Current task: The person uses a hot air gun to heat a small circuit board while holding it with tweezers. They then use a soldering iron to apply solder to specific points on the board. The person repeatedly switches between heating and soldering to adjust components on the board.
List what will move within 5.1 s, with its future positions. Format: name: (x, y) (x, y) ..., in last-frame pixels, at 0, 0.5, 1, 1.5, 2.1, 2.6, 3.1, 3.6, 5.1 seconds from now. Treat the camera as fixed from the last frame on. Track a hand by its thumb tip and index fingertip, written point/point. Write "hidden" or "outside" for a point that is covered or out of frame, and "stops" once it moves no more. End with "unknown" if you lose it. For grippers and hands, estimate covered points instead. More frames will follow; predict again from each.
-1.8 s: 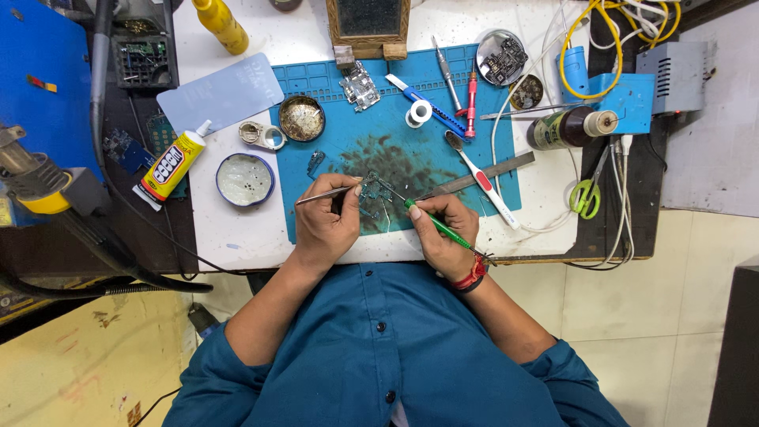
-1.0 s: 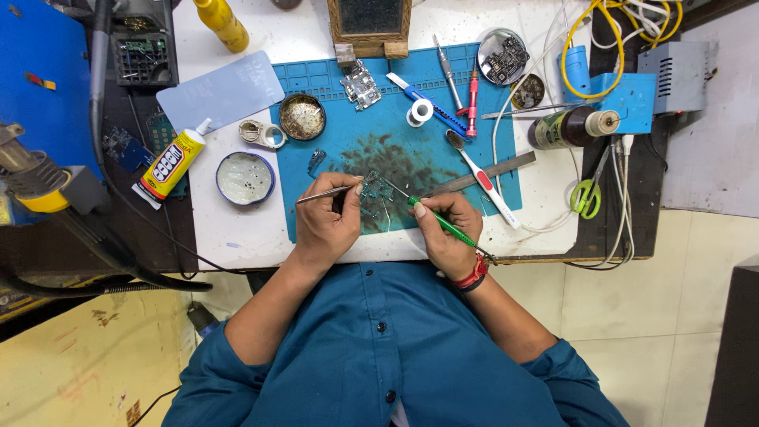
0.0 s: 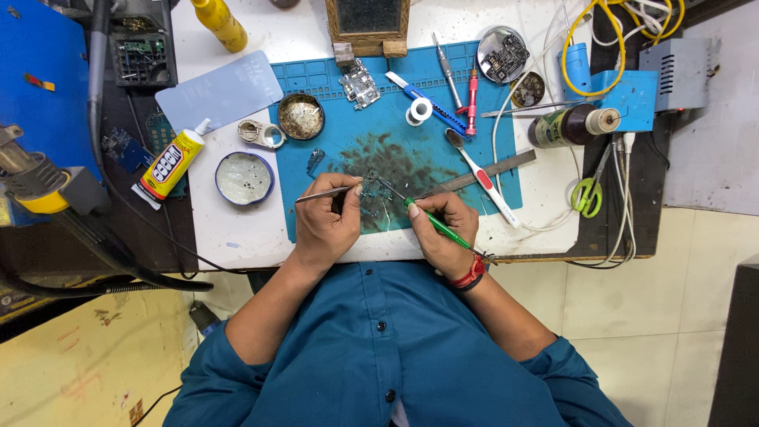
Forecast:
green soldering iron: (435, 222) (435, 221) (436, 221) (437, 215) (413, 224) (479, 244) outside (750, 108) (738, 116)
metal tweezers: (330, 191) (330, 191) (326, 191) (320, 190) (297, 188) (307, 195) (318, 201) (321, 200) (399, 237)
left hand: (359, 187)/(356, 182) (359, 186)/(354, 181) (356, 183)/(351, 180) (352, 182)/(347, 180) (323, 183)/(319, 180) (338, 189)/(332, 184) (349, 198)/(342, 190) (353, 197)/(346, 190) (372, 262)/(345, 217)
right hand: (414, 208)/(418, 207) (415, 207)/(418, 206) (417, 208)/(421, 207) (416, 203)/(415, 189) (387, 222)/(395, 195) (479, 238)/(489, 224) outside (756, 101)/(754, 99) (377, 222)/(372, 205)

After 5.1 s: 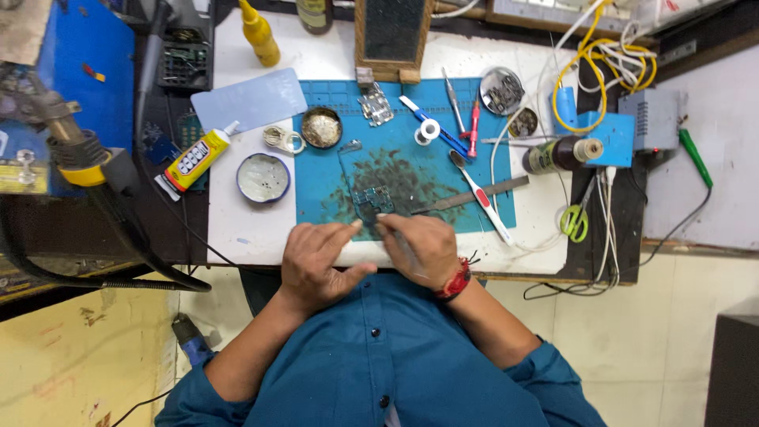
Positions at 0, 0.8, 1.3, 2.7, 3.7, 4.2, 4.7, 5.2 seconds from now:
metal tweezers: (403, 246) (389, 210) (425, 235) (330, 311) (430, 214) (425, 214) stops
black and yellow hot air gun: (84, 173) (84, 173) (100, 167) (331, 239) (331, 182) (334, 174) stops
small teal circuit board: (372, 198) (366, 178) (374, 188) stops
left hand: (378, 265)/(356, 222) (331, 233)/(323, 210) (163, 233)/(152, 246) (290, 295)/(276, 243) (290, 145)/(308, 163) (303, 141)/(314, 163) (306, 144)/(317, 165) unknown
right hand: (383, 231)/(380, 214) (374, 208)/(372, 181) (401, 216)/(406, 198) (315, 285)/(313, 268) (405, 215)/(407, 197) (400, 211)/(405, 200) stops

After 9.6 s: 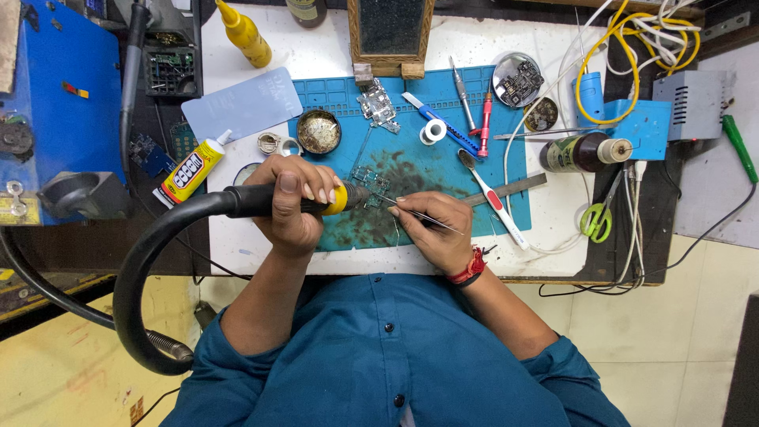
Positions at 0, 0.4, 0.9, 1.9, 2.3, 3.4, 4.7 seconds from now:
metal tweezers: (420, 215) (423, 213) (461, 206) (453, 199) (453, 202) (415, 246) (413, 248)
black and yellow hot air gun: (327, 198) (326, 201) (204, 252) outside (67, 188) (70, 209) (70, 209)
round blue tin of flux paste: (247, 176) (247, 176) (247, 176) (247, 176) (247, 176) (346, 236) (352, 238)
left hand: (285, 178)/(301, 193) (281, 180)/(298, 195) (54, 377)/(154, 280) outside/(46, 232) (68, 266)/(123, 240) (364, 250)/(325, 216) (367, 251)/(333, 221)
right hand: (396, 212)/(399, 203) (399, 210)/(402, 201) (433, 197)/(440, 188) (425, 190)/(434, 181) (424, 195)/(433, 185) (396, 242)/(400, 231) (393, 244)/(397, 236)

